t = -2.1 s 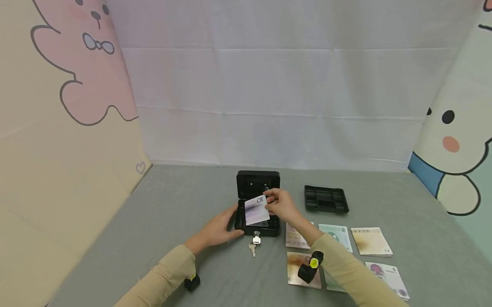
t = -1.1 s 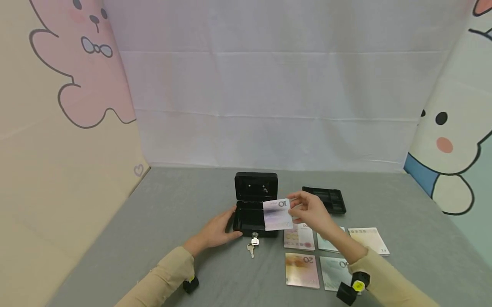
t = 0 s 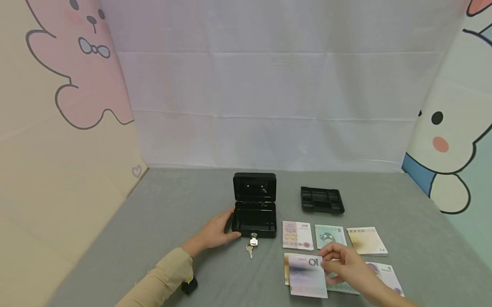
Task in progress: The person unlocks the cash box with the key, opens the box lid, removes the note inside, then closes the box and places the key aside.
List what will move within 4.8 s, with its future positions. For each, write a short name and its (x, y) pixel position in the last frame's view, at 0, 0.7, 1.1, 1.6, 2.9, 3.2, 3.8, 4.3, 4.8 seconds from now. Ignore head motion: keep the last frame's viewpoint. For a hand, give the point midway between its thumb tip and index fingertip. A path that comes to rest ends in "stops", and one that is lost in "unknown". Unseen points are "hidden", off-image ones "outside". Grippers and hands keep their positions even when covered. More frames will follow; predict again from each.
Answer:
purple 10 banknote: (307, 275) (304, 299) stops
black coin tray: (322, 200) (322, 200) (322, 200) (322, 200) (322, 200) (322, 199) (322, 200) (321, 197) (311, 198)
right hand: (317, 260) (317, 293) (319, 298) (318, 295) (327, 202) (324, 201) (324, 203) (324, 202) (314, 202)

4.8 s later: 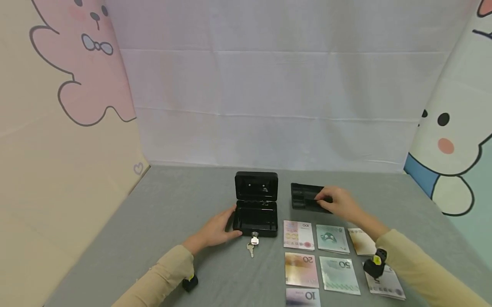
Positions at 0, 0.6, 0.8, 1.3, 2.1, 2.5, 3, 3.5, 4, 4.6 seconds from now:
black coin tray: (312, 198) (282, 205) (269, 206) (253, 208) (255, 212) stops
right hand: (315, 202) (285, 209) (272, 209) (255, 211) (257, 214) (257, 216) (257, 217) (257, 217) (261, 203) (276, 181)

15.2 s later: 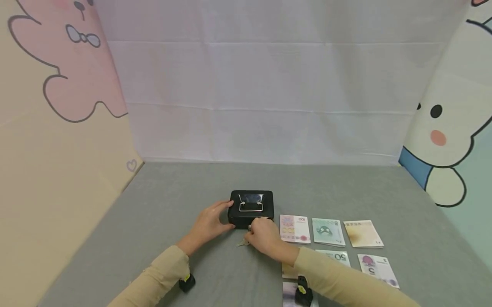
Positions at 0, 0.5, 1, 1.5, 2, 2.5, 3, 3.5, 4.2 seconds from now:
right hand: (251, 236) (250, 238) (252, 239) (253, 241) (251, 240) (250, 239) (248, 246) (249, 250) (251, 256)

